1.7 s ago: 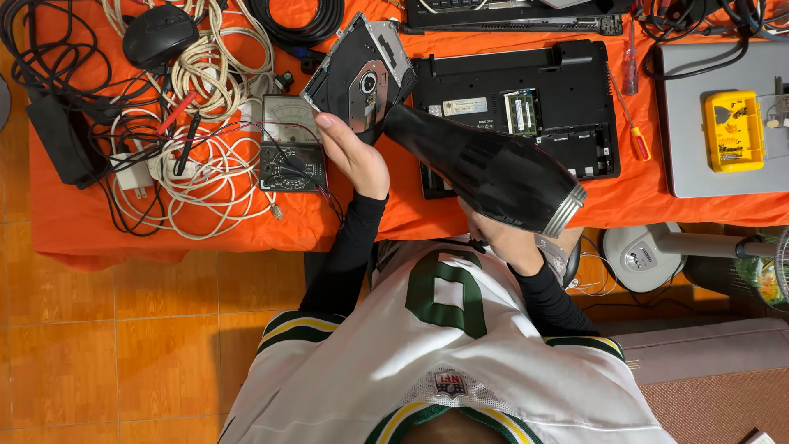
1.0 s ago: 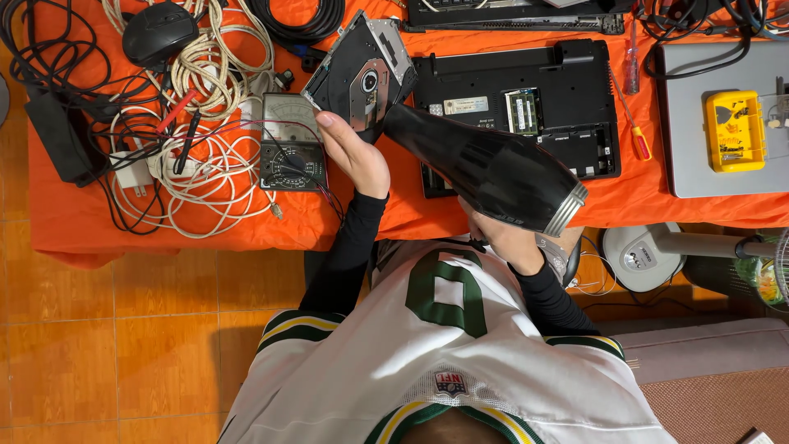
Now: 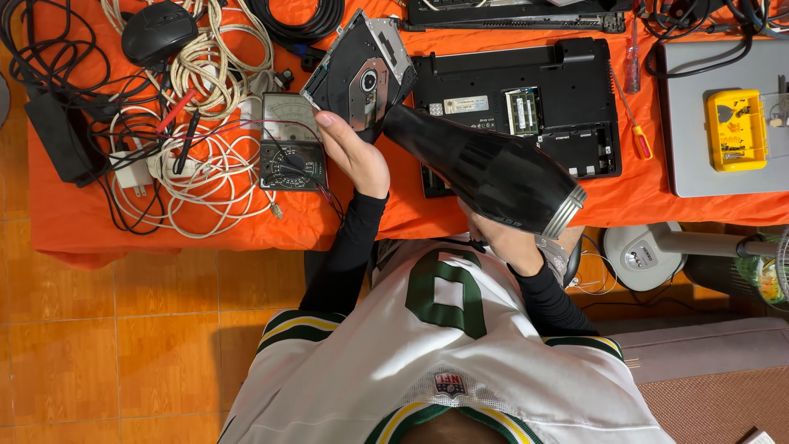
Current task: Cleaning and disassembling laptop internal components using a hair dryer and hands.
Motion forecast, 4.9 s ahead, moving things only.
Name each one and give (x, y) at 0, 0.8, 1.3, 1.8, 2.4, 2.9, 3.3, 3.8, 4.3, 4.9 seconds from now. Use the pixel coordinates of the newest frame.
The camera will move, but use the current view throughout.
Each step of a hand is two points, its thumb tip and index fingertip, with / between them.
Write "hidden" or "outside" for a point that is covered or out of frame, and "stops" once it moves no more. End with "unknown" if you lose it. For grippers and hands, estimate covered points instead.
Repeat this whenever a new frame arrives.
black hair dryer: (491, 171) (491, 171) (495, 170) (496, 170) (497, 169) (497, 169) (498, 168) (495, 173) (513, 161) (529, 144)
open black and silver optical drive: (359, 74) (358, 74) (358, 74) (359, 76) (358, 75) (358, 75) (359, 75) (357, 76) (369, 80) (373, 83)
left hand: (322, 119)/(346, 126) (323, 120)/(341, 103) (323, 120)/(336, 100) (322, 122)/(338, 103) (321, 121)/(331, 99) (322, 121)/(324, 96) (321, 122)/(323, 96) (320, 121)/(319, 94) (333, 113)/(355, 126) (338, 114)/(357, 109)
right hand: (463, 205)/(455, 186) (464, 206)/(454, 187) (465, 202)/(459, 187) (465, 200)/(459, 185) (467, 201)/(462, 185) (466, 200)/(462, 184) (467, 201)/(463, 183) (465, 202)/(458, 186) (479, 195)/(472, 187) (493, 185)/(485, 189)

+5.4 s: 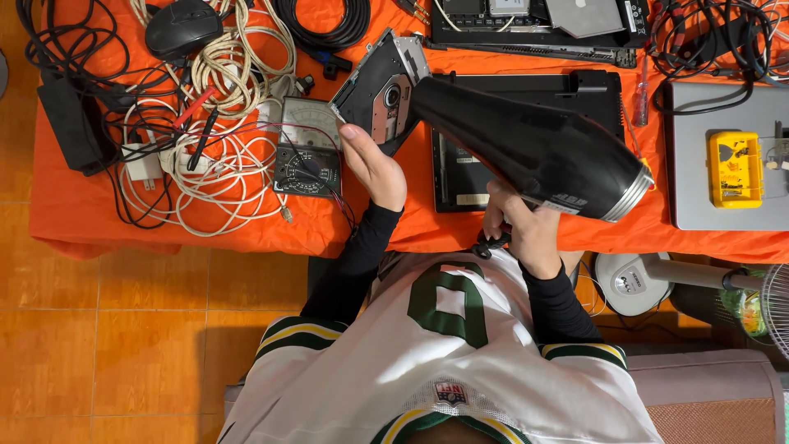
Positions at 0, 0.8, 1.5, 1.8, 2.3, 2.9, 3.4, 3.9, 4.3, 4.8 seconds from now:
black hair dryer: (540, 149) outside outside outside stops
open black and silver optical drive: (381, 91) (308, 103) (336, 119) (333, 122) (378, 128) (471, 61) (469, 73) (479, 68) stops
left hand: (348, 129)/(368, 139) (293, 158)/(268, 143) (312, 171)/(290, 153) (336, 165)/(291, 158) (352, 164)/(323, 133) (417, 56)/(406, 45) (422, 68)/(430, 78) (447, 77)/(451, 60) (449, 73)/(447, 46) (449, 76)/(444, 47)
right hand: (499, 190)/(493, 196) outside (321, 31)/(350, 37) (362, 58)/(365, 58) (515, 119)/(499, 106) (519, 94)/(506, 104) (516, 93)/(504, 105) (519, 99)/(508, 112) (515, 103)/(501, 110) (512, 104)/(501, 114)

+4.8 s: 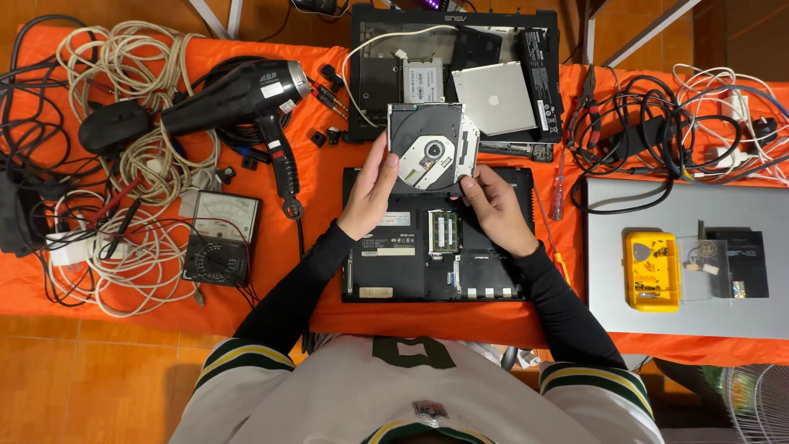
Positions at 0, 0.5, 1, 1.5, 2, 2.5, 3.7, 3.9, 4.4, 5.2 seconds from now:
left hand: (393, 160)/(395, 126) (403, 168)/(392, 125) (406, 172)/(390, 125) (406, 173)/(391, 128) (403, 171)/(389, 129) (401, 172)/(388, 130) (402, 174)/(390, 131) (403, 173)/(390, 131) (405, 182)/(389, 133) (411, 181)/(389, 131)

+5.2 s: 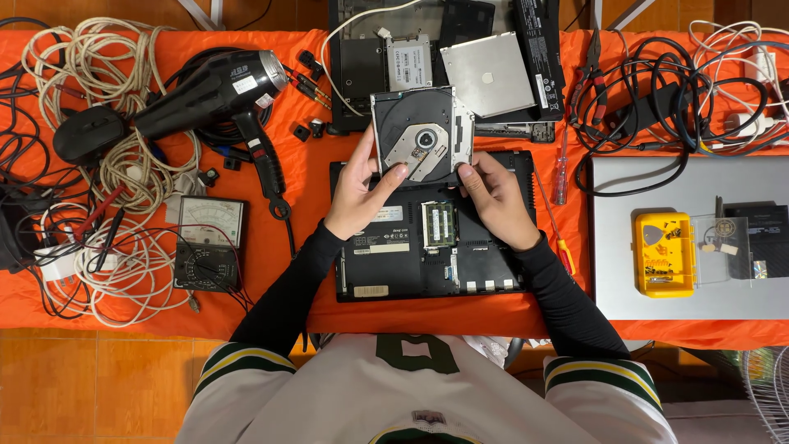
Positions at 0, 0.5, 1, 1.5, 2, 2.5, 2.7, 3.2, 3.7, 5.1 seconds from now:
open black and silver optical drive: (420, 137) (412, 148) (418, 141) (422, 150) (421, 155) (425, 161) (424, 163) (424, 163) (433, 156) (427, 152)
left hand: (404, 170)/(379, 115) (405, 167)/(389, 133) (404, 174)/(379, 117) (414, 176)/(392, 132) (410, 180)/(392, 134) (413, 189)/(397, 140) (411, 190)/(396, 142) (412, 189)/(401, 140) (421, 182)/(408, 134) (412, 176)/(397, 123)
right hand: (461, 169)/(456, 175) (447, 194)/(447, 183) (454, 179)/(451, 172) (446, 175)/(450, 147) (443, 182)/(439, 160) (447, 191)/(438, 179) (450, 187)/(443, 176) (438, 190)/(429, 169) (457, 174)/(450, 154) (441, 189)/(434, 171)

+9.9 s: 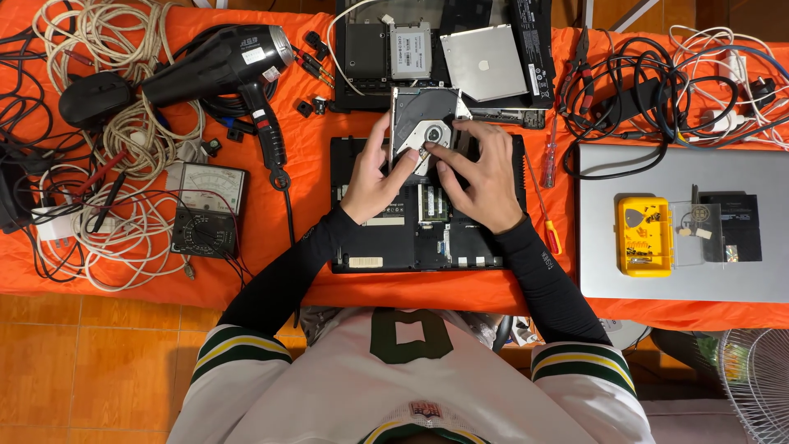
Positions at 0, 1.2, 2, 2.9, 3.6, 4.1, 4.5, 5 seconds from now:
open black and silver optical drive: (428, 132) (432, 139) (425, 134) (418, 127) (410, 130) (426, 137) stops
left hand: (414, 155)/(401, 110) (419, 164)/(408, 115) (412, 158)/(396, 112) (406, 157)/(385, 108) (405, 150)/(384, 114) (411, 154)/(401, 118) stops
right hand: (442, 164)/(432, 145) (450, 163)/(437, 143) (446, 167)/(434, 150) (458, 152)/(467, 121) (446, 163)/(453, 130) (437, 164)/(434, 136) (446, 161)/(440, 139) (450, 160)/(447, 146)

